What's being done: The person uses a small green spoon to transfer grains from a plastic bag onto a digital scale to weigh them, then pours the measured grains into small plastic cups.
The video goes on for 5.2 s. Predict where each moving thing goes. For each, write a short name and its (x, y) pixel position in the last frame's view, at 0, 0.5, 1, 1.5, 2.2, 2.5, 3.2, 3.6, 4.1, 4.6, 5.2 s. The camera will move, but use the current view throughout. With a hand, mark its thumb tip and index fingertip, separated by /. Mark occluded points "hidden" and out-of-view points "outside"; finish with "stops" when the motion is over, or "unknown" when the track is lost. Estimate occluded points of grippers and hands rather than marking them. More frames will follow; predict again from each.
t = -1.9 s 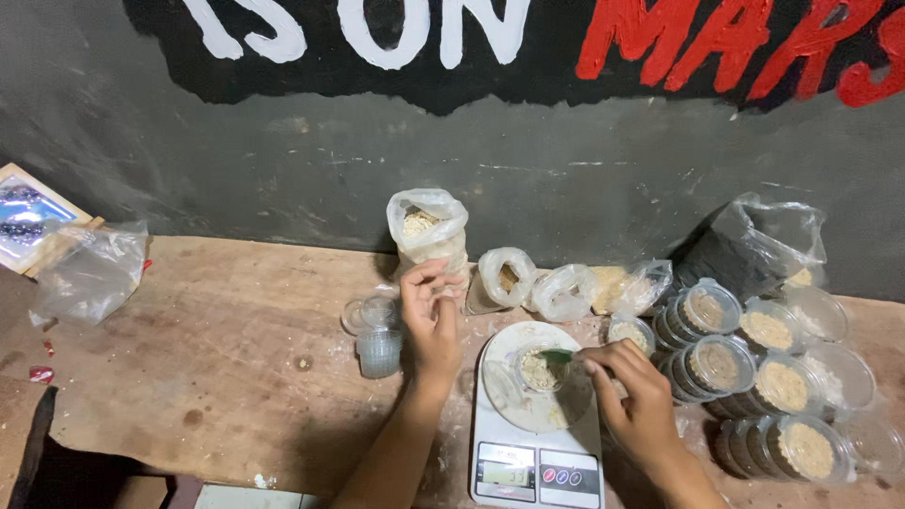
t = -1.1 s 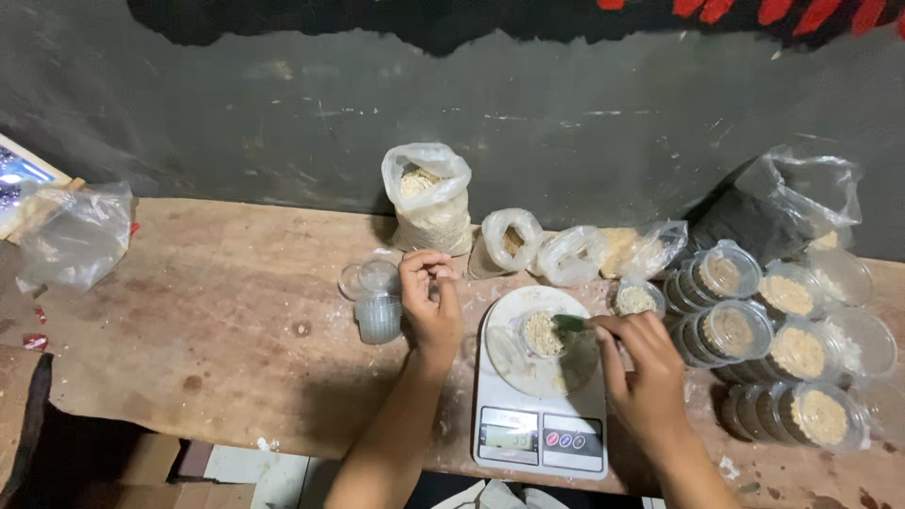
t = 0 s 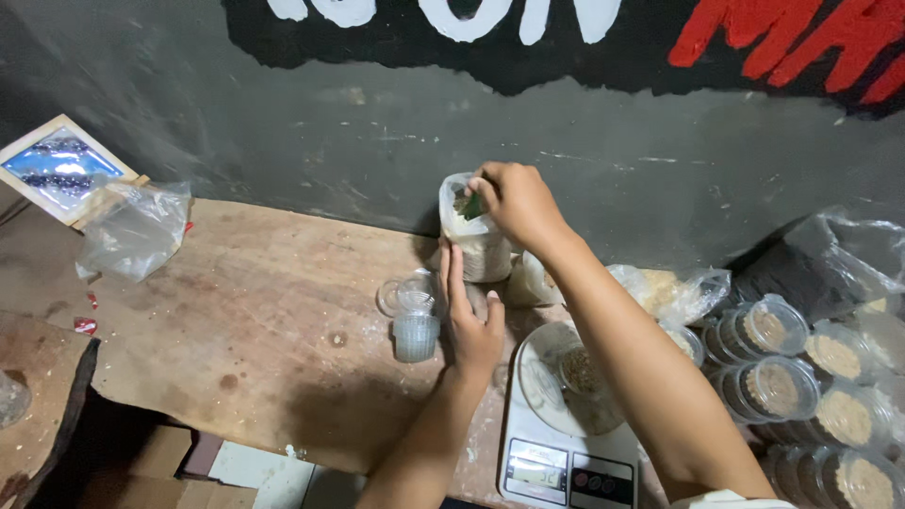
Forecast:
small green spoon: (474, 205) (482, 213) (488, 207) (501, 199) (569, 236) (614, 318) (609, 372) (615, 373) (667, 380) (661, 382) (611, 375)
left hand: (489, 294)/(455, 246) (492, 296)/(459, 247) (493, 296)/(463, 247) (490, 297)/(465, 248) (477, 299)/(455, 276) (477, 299)/(454, 277) (474, 305)/(463, 279) (473, 304)/(466, 279) stops
right hand: (473, 182)/(474, 188) (488, 191)/(487, 207) (501, 189)/(493, 196) (524, 181)/(511, 183) (601, 220)/(583, 217) (653, 304)/(632, 300) (647, 380)/(633, 372) (649, 378)/(636, 371) (717, 410)/(697, 401) (715, 412)/(693, 403) (647, 399)/(632, 392)

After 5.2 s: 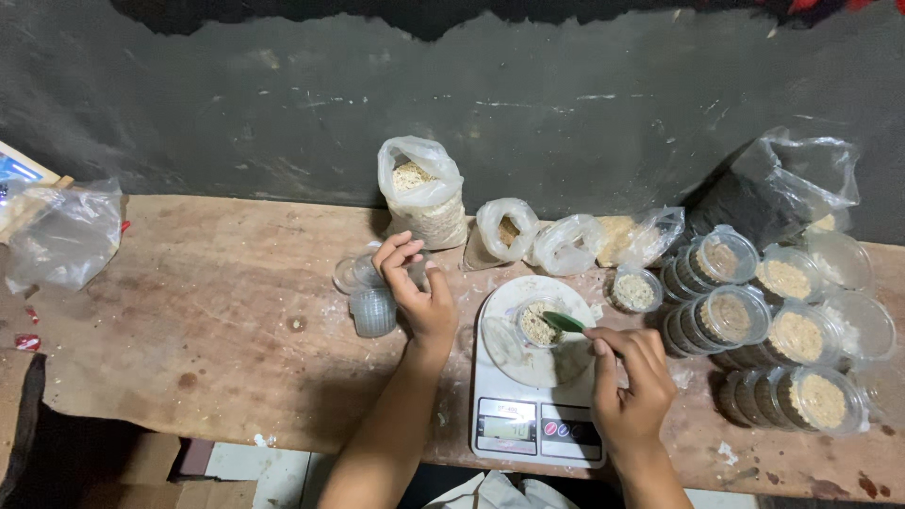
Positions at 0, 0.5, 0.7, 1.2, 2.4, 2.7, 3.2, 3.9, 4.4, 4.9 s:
small green spoon: (568, 324) (572, 316) (577, 314) (618, 316) (508, 170) (412, 180) (423, 181) stops
small clear plastic cup: (539, 324) (539, 324) (539, 324) (539, 324) (539, 324) (539, 324) (539, 324) (541, 329) (558, 336) (567, 356)
clear round cup lid: (503, 339) (503, 339) (503, 339) (503, 339) (503, 339) (503, 339) (503, 339) (539, 321) (556, 328) (565, 348)
left hand: (424, 269)/(420, 247) (425, 269)/(423, 247) (426, 270)/(425, 248) (424, 269)/(423, 248) (432, 260)/(407, 230) (431, 262)/(405, 223) (433, 270)/(414, 239) (515, 322)/(516, 300) (547, 337)/(534, 315) (558, 344)/(557, 329)
right hand: (603, 343)/(589, 338) (610, 325)/(598, 316) (617, 323)/(603, 315) (667, 335)/(648, 329) (550, 172)/(529, 162) (430, 161)/(420, 163) (572, 237)/(582, 190) (558, 331)/(576, 300) (575, 334)/(581, 325) (578, 336)/(577, 359)

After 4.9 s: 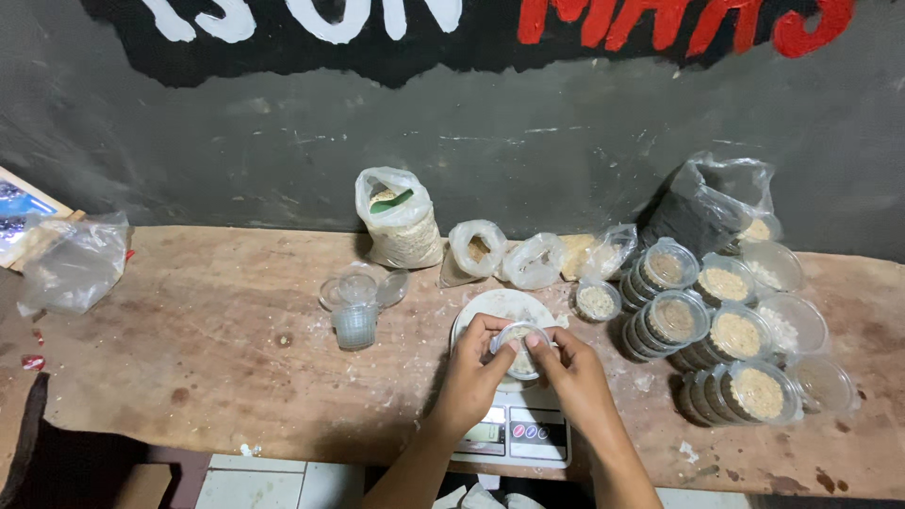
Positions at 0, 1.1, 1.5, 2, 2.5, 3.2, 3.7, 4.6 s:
small clear plastic cup: (520, 353) (578, 290) (594, 287) (601, 280) (602, 298) stops
clear round cup lid: (520, 348) (578, 286) (595, 283) (602, 276) (602, 295) stops
left hand: (513, 344)/(513, 331) (444, 334)/(449, 334) (364, 294)/(364, 276) (344, 239)/(343, 227) (366, 196)/(371, 196) (380, 203)/(384, 207) (355, 201)/(348, 197) (364, 347)/(330, 316)
right hand: (531, 337)/(533, 359) (561, 301)/(573, 280) (593, 304)/(594, 297) (586, 289)/(587, 277) (412, 207)/(415, 214) (424, 197)/(425, 204) (445, 189)/(441, 188) (357, 329)/(355, 330)

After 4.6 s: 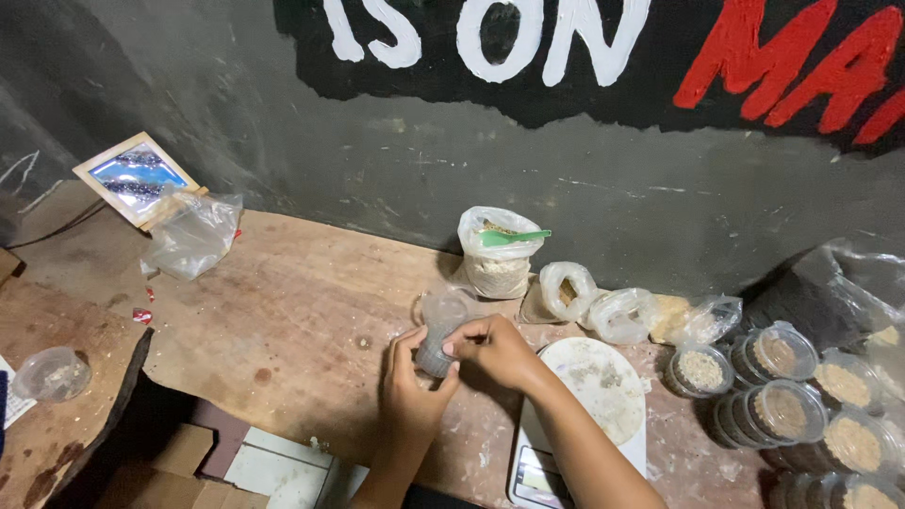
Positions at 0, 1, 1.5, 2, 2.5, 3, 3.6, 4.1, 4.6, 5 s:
small green spoon: (512, 238) (512, 238) (512, 238) (512, 238) (493, 224) (529, 224) (531, 234) (518, 233) (526, 221) (540, 215)
small clear plastic cup: (440, 346) (530, 365) (591, 389) (579, 358) stops
clear round cup lid: hidden (530, 306) (559, 336) (547, 331) (534, 308) stops
left hand: (449, 368)/(425, 332) (457, 375)/(434, 341) (564, 365)/(536, 321) (551, 351)/(527, 338) (531, 319)/(475, 273) (534, 318)/(481, 271) (535, 318)/(486, 269) (535, 317)/(491, 270) (537, 322)/(515, 302) (542, 330)/(517, 316)
right hand: (446, 349)/(444, 350) (544, 383)/(541, 370) (597, 419)/(596, 411) (564, 278)/(578, 241) (497, 216)/(493, 216) (540, 203)/(529, 222) (554, 212)/(541, 227) (543, 220)/(526, 227) (555, 210)/(539, 215) (574, 204)/(557, 210)

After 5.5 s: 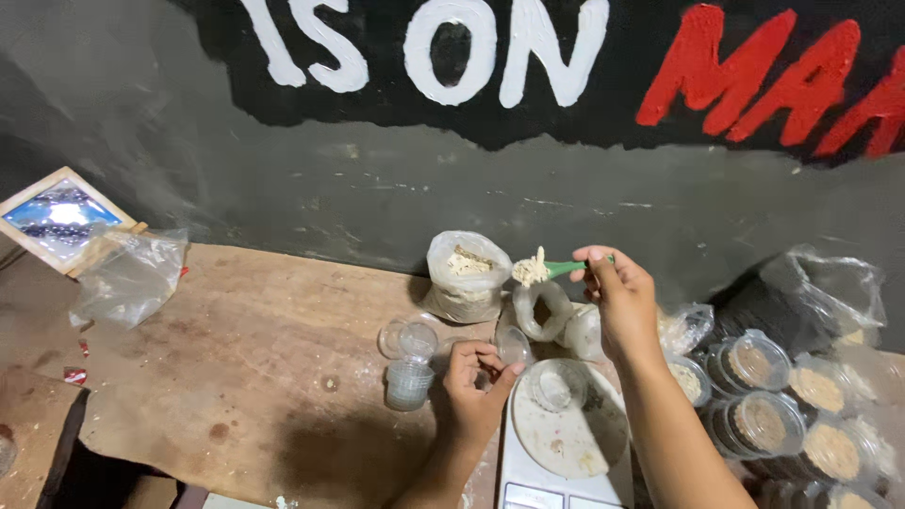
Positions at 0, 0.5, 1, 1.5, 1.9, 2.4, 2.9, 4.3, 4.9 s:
small green spoon: (559, 267) (598, 379) (586, 394) (586, 302) (478, 254) (483, 265) (484, 263) (563, 288) (606, 392)
clear round cup lid: (513, 348) (514, 355) (514, 360) (501, 370) (501, 366) (496, 368) (498, 368) (495, 373) (513, 377)
left hand: (516, 363)/(492, 354) (518, 373)/(494, 363) (518, 376)/(496, 368) (469, 356)/(480, 345) (447, 359)/(448, 309) (441, 356)/(444, 304) (446, 352)/(446, 301) (459, 354)/(480, 353) (475, 364)/(493, 364)
right hand: (595, 250)/(576, 257) (635, 369)/(615, 369) (614, 410)/(604, 402) (635, 300)/(613, 301) (476, 238)/(488, 247) (498, 242)/(484, 253) (504, 249)/(487, 252) (597, 277)/(581, 276) (642, 376)/(623, 379)

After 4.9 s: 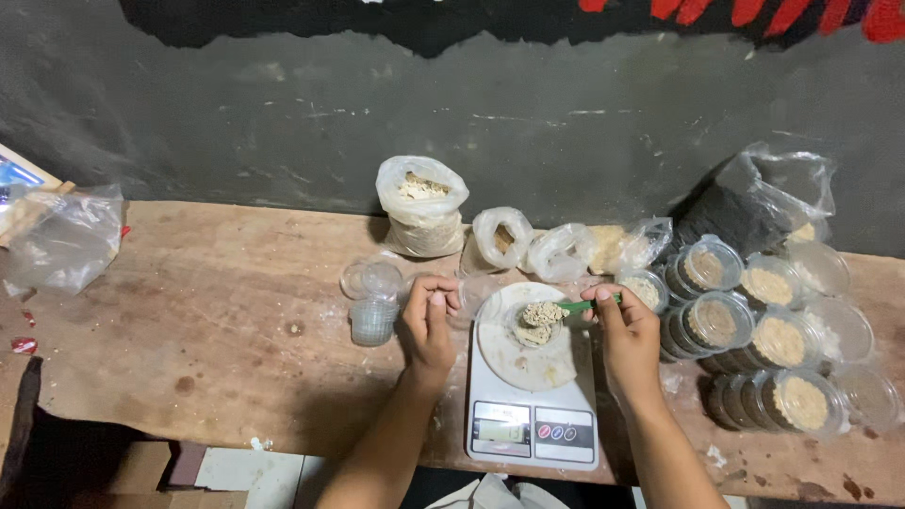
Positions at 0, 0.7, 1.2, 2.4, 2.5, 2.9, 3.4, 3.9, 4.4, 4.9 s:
small green spoon: (568, 307) (554, 318) (546, 228) (438, 187) (442, 194) (444, 190) (461, 163) (558, 269) (557, 307) (561, 289)
left hand: (436, 290)/(455, 290) (429, 292)/(450, 287) (425, 290)/(421, 254) (414, 277)/(406, 232) (417, 276)/(407, 231) (422, 276)/(407, 229) (429, 281)/(423, 243) (429, 286)/(436, 270) stops
right hand: (603, 287)/(584, 293) (584, 327)/(572, 324) (589, 230)/(571, 231) (446, 166)/(439, 183) (453, 172)/(441, 186) (470, 170)/(452, 177) (496, 146)/(478, 147) (600, 255)/(580, 256) (582, 335)/(573, 326) (598, 313)/(587, 311)

